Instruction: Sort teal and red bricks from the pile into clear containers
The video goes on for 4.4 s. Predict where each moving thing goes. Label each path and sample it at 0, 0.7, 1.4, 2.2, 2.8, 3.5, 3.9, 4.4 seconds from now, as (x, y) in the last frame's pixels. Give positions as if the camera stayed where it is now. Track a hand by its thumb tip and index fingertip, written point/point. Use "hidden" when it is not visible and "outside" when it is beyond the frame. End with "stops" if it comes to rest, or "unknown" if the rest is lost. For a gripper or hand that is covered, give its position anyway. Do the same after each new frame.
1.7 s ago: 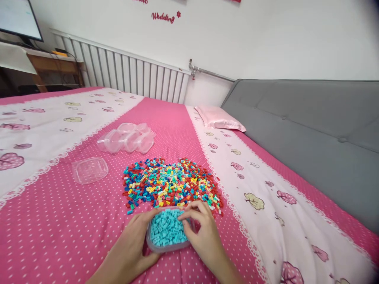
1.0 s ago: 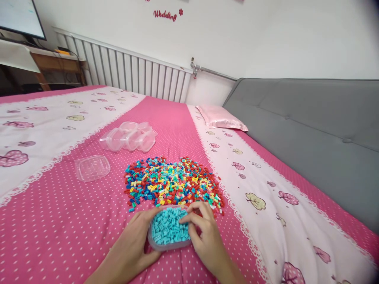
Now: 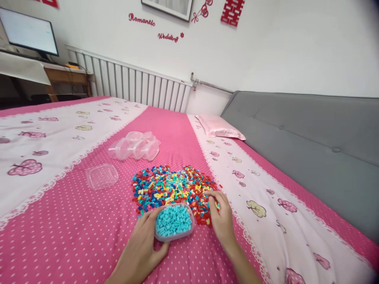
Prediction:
small teal brick: hidden (181, 180) (180, 205) (175, 226) hidden hidden hidden hidden
right hand: (210, 196)/(203, 196) (178, 180)/(180, 175) (180, 204)/(179, 205) (174, 226)/(174, 228) (176, 227)/(175, 231) (183, 226)/(173, 233) (186, 226)/(176, 236) (190, 217)/(183, 220)

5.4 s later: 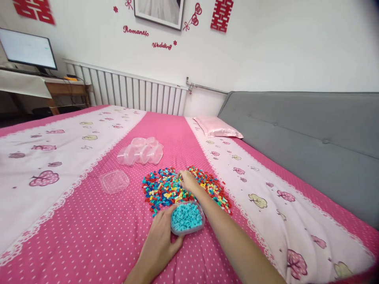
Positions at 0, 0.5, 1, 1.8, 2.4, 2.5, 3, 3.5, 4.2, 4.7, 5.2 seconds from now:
small teal brick: hidden hidden hidden (180, 177) (194, 199) (194, 203) (195, 207) hidden hidden hidden hidden

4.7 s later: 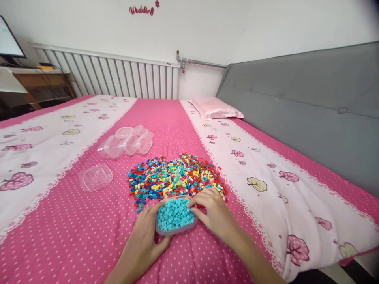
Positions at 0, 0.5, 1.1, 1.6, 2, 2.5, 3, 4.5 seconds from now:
right hand: (189, 209)/(188, 211) (189, 211)/(187, 213) (188, 210)/(188, 214) (189, 211)/(188, 214) (189, 212)/(188, 217) (188, 217)/(186, 223) (187, 217)/(187, 222) (161, 177)/(163, 171)

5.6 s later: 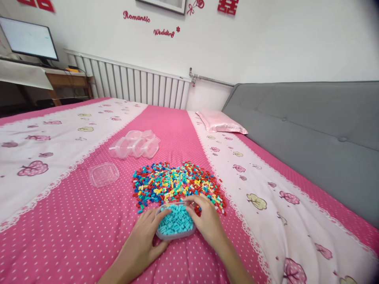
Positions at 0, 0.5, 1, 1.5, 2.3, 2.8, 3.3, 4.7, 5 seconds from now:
right hand: (188, 207)/(182, 203) (190, 209)/(185, 212) (188, 210)/(180, 208) (184, 213)/(177, 205) (190, 208)/(182, 208) (189, 209)/(182, 206) (191, 207)/(183, 209) (189, 214)/(186, 223) (185, 217)/(179, 222)

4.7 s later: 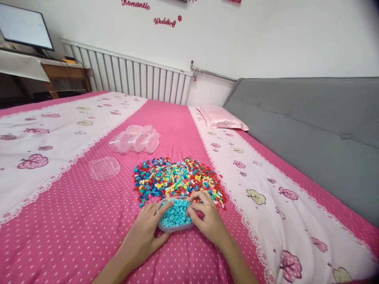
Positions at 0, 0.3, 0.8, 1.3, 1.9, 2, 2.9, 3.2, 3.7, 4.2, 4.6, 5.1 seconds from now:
right hand: (190, 208)/(187, 217) (186, 211)/(180, 215) (182, 216)/(173, 209) (183, 213)/(175, 201) (184, 212)/(176, 205) (184, 211)/(177, 206) (186, 210)/(177, 205) (186, 210)/(177, 205) (188, 208)/(179, 207) (190, 208)/(180, 209) (190, 208)/(181, 209) (169, 171)/(170, 169)

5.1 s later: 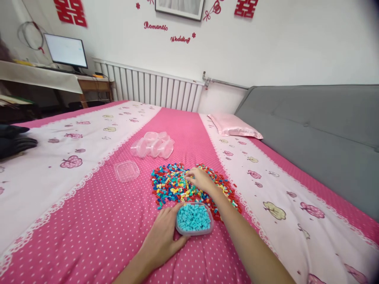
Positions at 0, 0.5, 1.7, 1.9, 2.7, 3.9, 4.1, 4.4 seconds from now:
small teal brick: hidden (185, 184) (194, 221) hidden hidden hidden hidden hidden
right hand: (185, 176)/(185, 174) (183, 183)/(184, 177) (198, 219)/(198, 220) (196, 219)/(195, 222) (200, 225)/(192, 223) (211, 206)/(205, 195) (220, 200)/(214, 194) (218, 202)/(213, 198)

